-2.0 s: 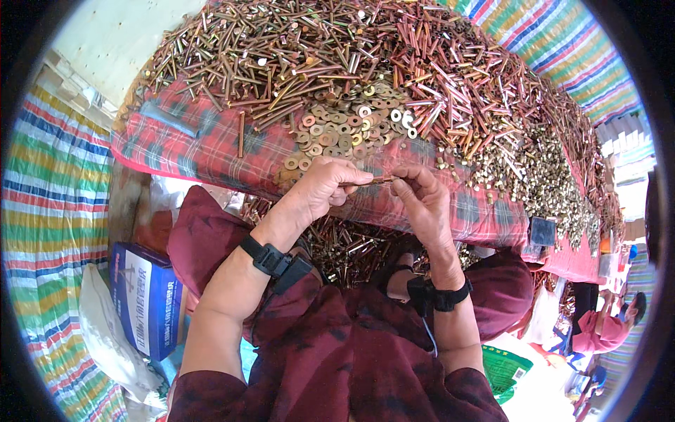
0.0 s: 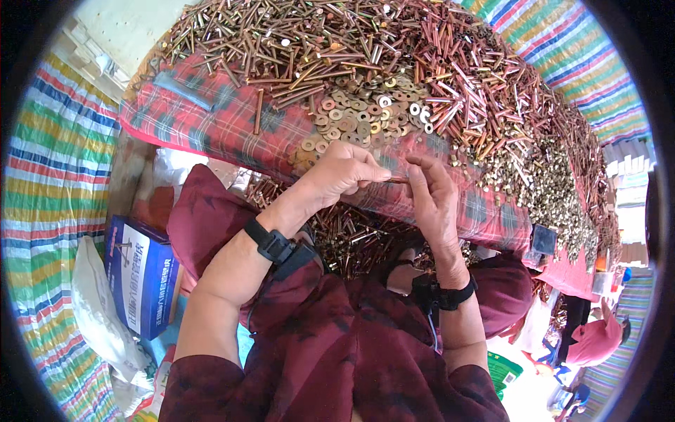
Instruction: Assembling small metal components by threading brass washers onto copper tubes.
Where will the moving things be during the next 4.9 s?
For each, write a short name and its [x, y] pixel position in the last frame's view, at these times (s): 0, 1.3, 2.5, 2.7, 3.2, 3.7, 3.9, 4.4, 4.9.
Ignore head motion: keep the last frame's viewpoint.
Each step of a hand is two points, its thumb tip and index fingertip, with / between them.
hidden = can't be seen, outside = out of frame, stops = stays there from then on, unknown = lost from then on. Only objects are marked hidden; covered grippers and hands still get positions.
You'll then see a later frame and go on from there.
long brass-coloured bolt: [258, 111] [258, 111] [258, 111] [258, 111] [241, 94] [313, 111] [349, 118] [391, 152] [389, 140]
brass washer: hidden hidden hidden hidden hidden hidden [372, 143] [395, 150] hidden
left hand: [387, 171]/[378, 177] [390, 174]/[380, 182] [389, 174]/[377, 180] [389, 179]/[379, 186] [269, 110]/[260, 98] [319, 117]/[316, 116] [338, 116]/[336, 116] [386, 153]/[386, 157] [379, 143]/[379, 154]
right hand: [410, 174]/[412, 161] [414, 181]/[413, 166] [413, 176]/[425, 146] [413, 174]/[418, 149] [420, 171]/[421, 162] [355, 151]/[358, 143] [368, 149]/[373, 145] [402, 153]/[407, 151] [447, 111]/[457, 106]

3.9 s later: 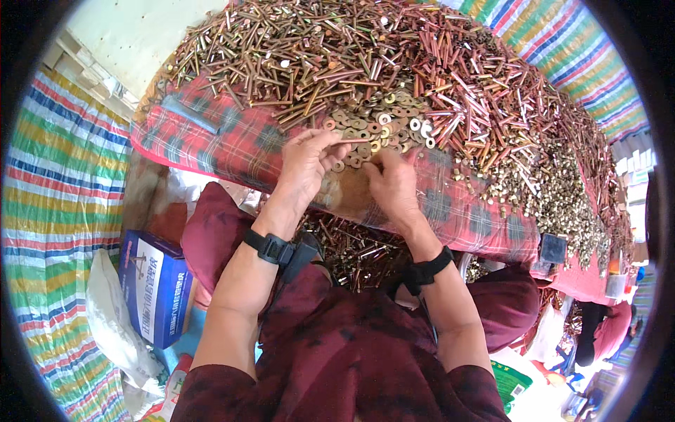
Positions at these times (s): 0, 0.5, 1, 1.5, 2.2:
long brass-coloured bolt: [345, 140] [389, 171] [386, 159] [389, 172] [398, 182]
brass washer: [373, 160] [394, 167] hidden hidden hidden
copper sleeve tube: hidden hidden [433, 118] [414, 166] [402, 181]
copper sleeve tube: hidden hidden hidden [436, 160] [424, 168]
left hand: [336, 136]/[334, 136] [386, 171]/[386, 175] [378, 161]/[379, 172] [386, 169]/[385, 174] [395, 180]/[390, 187]
right hand: [369, 167]/[374, 162] [401, 171]/[406, 168] [448, 123]/[457, 117] [434, 156]/[434, 150] [453, 174]/[458, 174]

